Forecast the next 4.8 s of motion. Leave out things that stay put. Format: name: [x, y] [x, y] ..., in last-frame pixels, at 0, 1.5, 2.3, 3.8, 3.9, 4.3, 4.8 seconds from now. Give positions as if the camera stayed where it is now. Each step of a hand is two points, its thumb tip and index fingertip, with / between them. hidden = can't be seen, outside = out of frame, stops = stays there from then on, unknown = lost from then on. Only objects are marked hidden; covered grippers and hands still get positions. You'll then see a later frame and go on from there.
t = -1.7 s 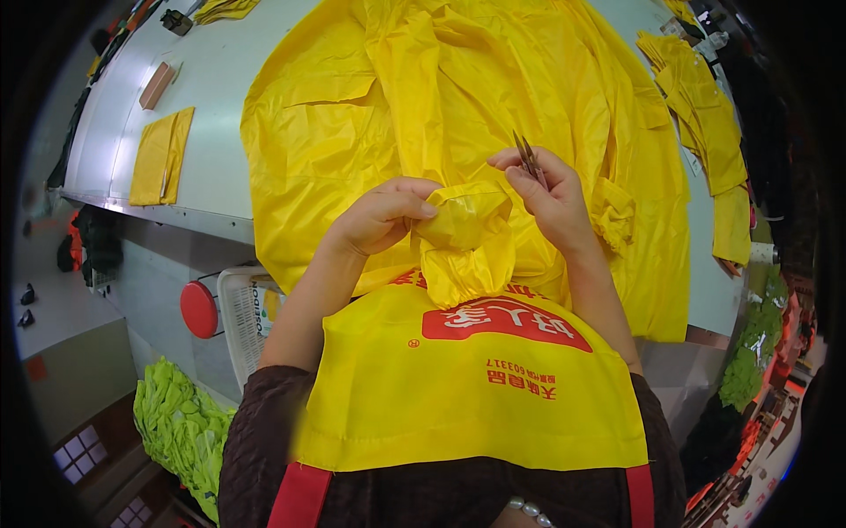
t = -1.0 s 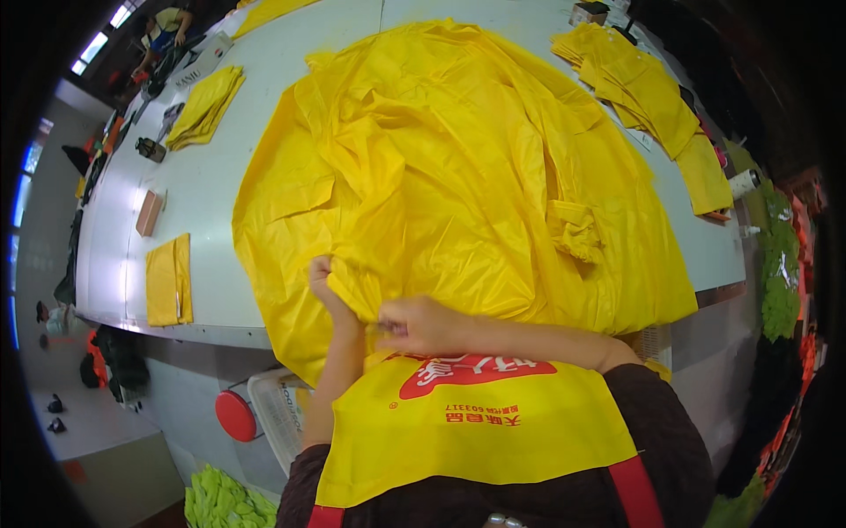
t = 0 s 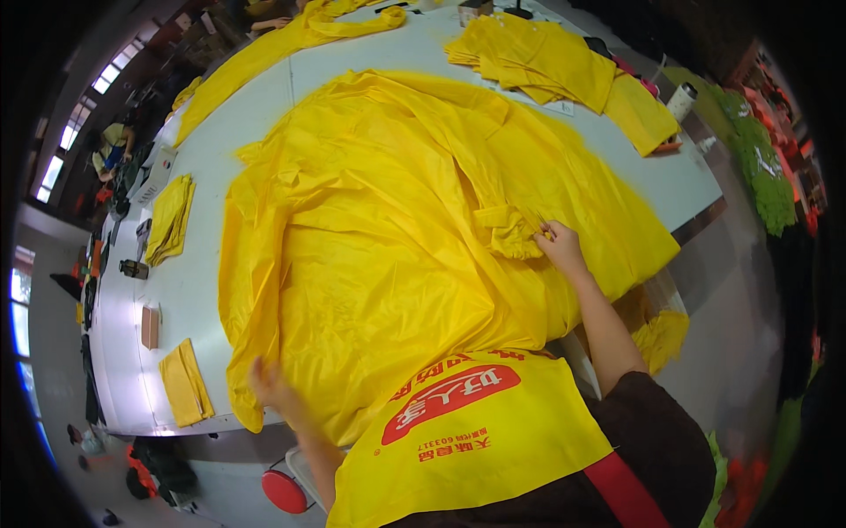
yellow raincoat: [416, 231] [359, 258] [362, 263] [360, 252] [358, 247] [361, 244] [347, 238]
pink thread snips: [546, 234] [435, 250] [487, 353] [466, 264] [464, 263] [441, 254] [425, 240]
left hand: [273, 368]/[257, 362] [377, 293]/[391, 301] [397, 294]/[409, 303] [355, 269]/[407, 276] [351, 268]/[404, 274] [365, 273]/[403, 278] [400, 331]/[388, 301]
right hand: [538, 234]/[542, 229] [416, 275]/[421, 273] [475, 366]/[455, 356] [446, 286]/[445, 271] [495, 231]/[485, 223] [433, 266]/[430, 258] [399, 239]/[412, 234]

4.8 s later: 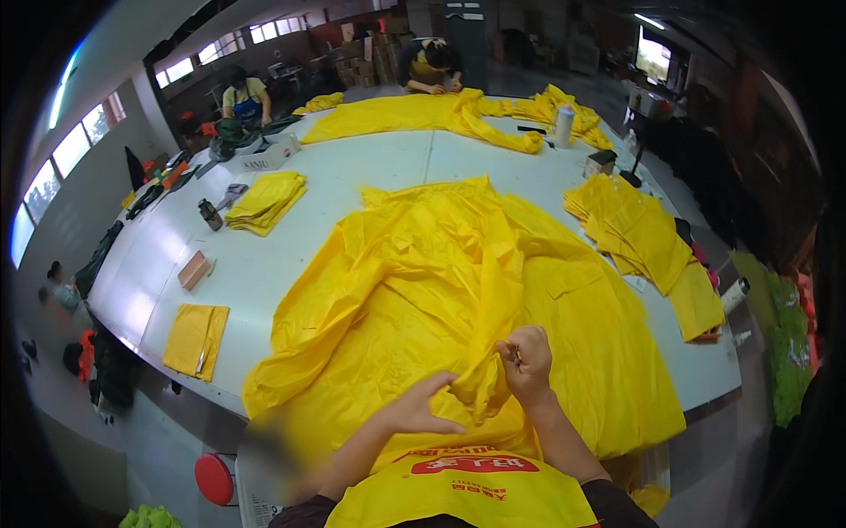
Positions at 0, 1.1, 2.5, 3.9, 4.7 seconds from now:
yellow raincoat: [456, 323] [447, 338] [418, 344] [422, 328] [437, 338]
pink thread snips: [514, 354] hidden [491, 285] [506, 361] [532, 313]
left hand: [459, 412]/[459, 386] [241, 352]/[233, 342] [440, 372]/[443, 366] [408, 361]/[409, 345] [419, 353]/[423, 346]
right hand: [496, 344]/[507, 345] [614, 362]/[613, 360] [491, 288]/[496, 284] [512, 354]/[511, 348] [522, 320]/[519, 321]

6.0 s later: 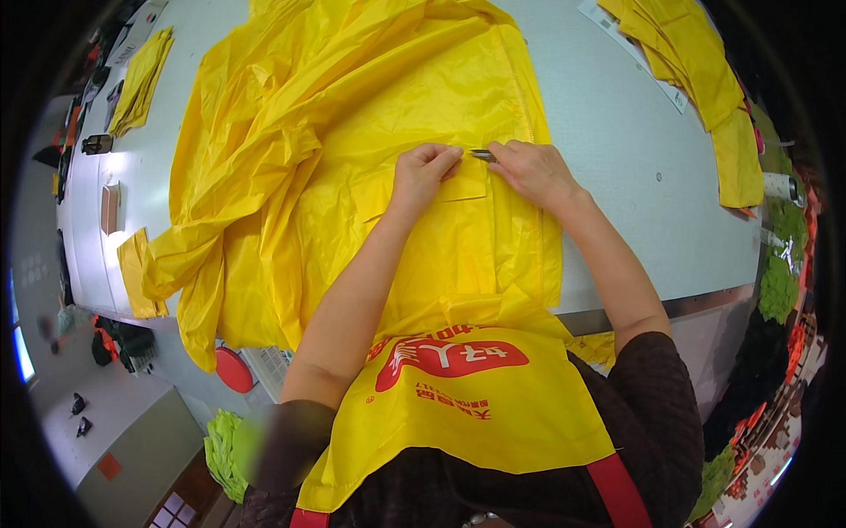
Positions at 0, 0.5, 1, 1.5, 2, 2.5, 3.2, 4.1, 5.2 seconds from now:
yellow raincoat: [364, 165] [361, 177] [347, 184] [355, 187] [347, 187] [351, 175] [366, 162] stops
pink thread snips: [485, 156] [496, 188] [477, 123] [482, 126] [484, 133] [485, 118] [487, 118] [487, 121] [507, 204]
left hand: [456, 148]/[458, 156] [324, 386]/[331, 395] [370, 448]/[379, 453] [367, 432]/[375, 436] [373, 429]/[377, 434] [471, 184]/[466, 173] [476, 177]/[471, 172] [479, 169]/[472, 165] [468, 172]/[465, 168]
right hand: [495, 167]/[501, 156] [499, 194]/[501, 174] [482, 131]/[490, 140] [477, 131]/[486, 141] [479, 131]/[487, 136] [472, 124]/[483, 132] [476, 130]/[485, 138] [477, 132]/[485, 139] [491, 175]/[482, 202]

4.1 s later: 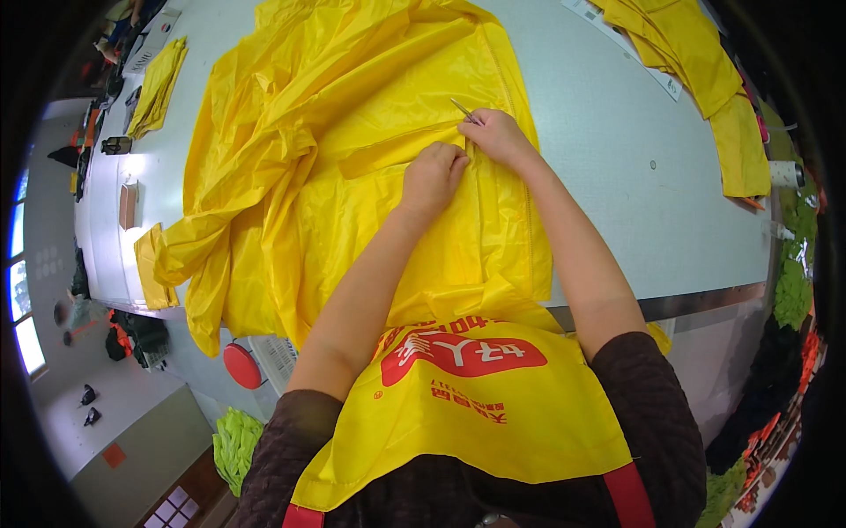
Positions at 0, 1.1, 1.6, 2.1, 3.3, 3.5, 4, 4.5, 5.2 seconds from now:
yellow raincoat: [364, 165] [365, 164] [353, 164] [353, 164] [316, 350] [301, 417] [291, 443] [300, 165] [337, 162]
pink thread snips: [467, 114] [487, 191] [541, 172] [675, 161] stops
left hand: [466, 162]/[460, 158] [455, 165]/[452, 162] [448, 184]/[446, 185] [418, 317]/[407, 321] [295, 520]/[286, 517] [257, 503]/[245, 498] [185, 453]/[169, 434] [84, 156]/[71, 137] [235, 261]/[226, 263]
right hand: [463, 127]/[473, 134] [478, 166]/[470, 194] [535, 150]/[534, 161] [580, 170]/[598, 146] [306, 351]/[314, 331] [316, 383]/[324, 363] outside unknown

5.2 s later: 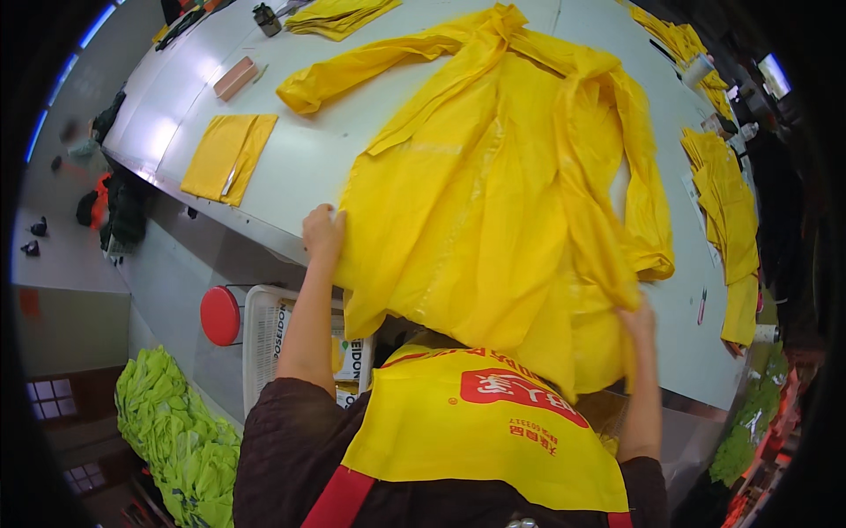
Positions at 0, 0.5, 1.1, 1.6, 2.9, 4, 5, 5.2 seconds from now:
yellow raincoat: [489, 198] [491, 195] [531, 172] [523, 181] [534, 157] [538, 172] [514, 190] [520, 178]
left hand: [344, 215]/[329, 211] [357, 193]/[356, 187] [404, 256]/[403, 251] [408, 264]/[407, 259] [489, 201]/[492, 184] [481, 211]/[485, 204] [361, 195]/[367, 195] [375, 198]/[380, 199]
right hand: [618, 306]/[633, 289] [559, 336]/[566, 327] [513, 160]/[509, 164] [467, 163]/[463, 171] [521, 163]/[518, 170] [509, 173]/[509, 180] [671, 234]/[671, 229] [694, 306]/[703, 312]

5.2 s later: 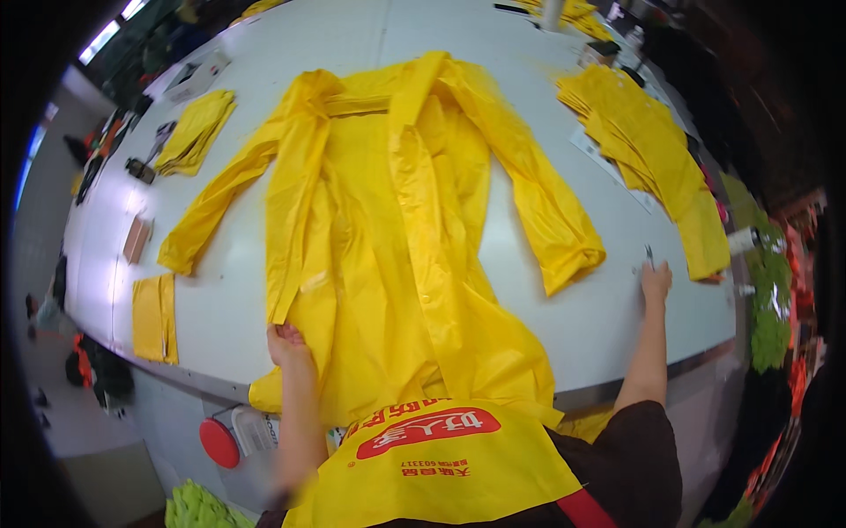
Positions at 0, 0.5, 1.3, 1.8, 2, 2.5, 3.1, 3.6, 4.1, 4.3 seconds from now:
yellow raincoat: [390, 238] [366, 266] [341, 262] [347, 259] [351, 257] [346, 278] [368, 261] [390, 264] [414, 279] [411, 274]
pink thread snips: [650, 260] [602, 240] [273, 325] [277, 322] [278, 322] [370, 250] [628, 283] stops
left hand: [268, 324]/[273, 321] [270, 323]/[271, 322] [281, 325]/[279, 323] [283, 323]/[281, 323] [284, 324]/[283, 324] [265, 385]/[272, 381] [251, 322]/[271, 327] [338, 310]/[341, 307] [383, 306]/[388, 312] [376, 299]/[381, 304]
right hand: [643, 262]/[658, 260] [605, 214]/[589, 217] [282, 319]/[297, 326] [285, 318]/[301, 320] [285, 318]/[303, 320] [392, 252]/[394, 243] [595, 256]/[609, 242] [444, 293]/[452, 275] [484, 262]/[464, 259] [485, 259]/[468, 254]

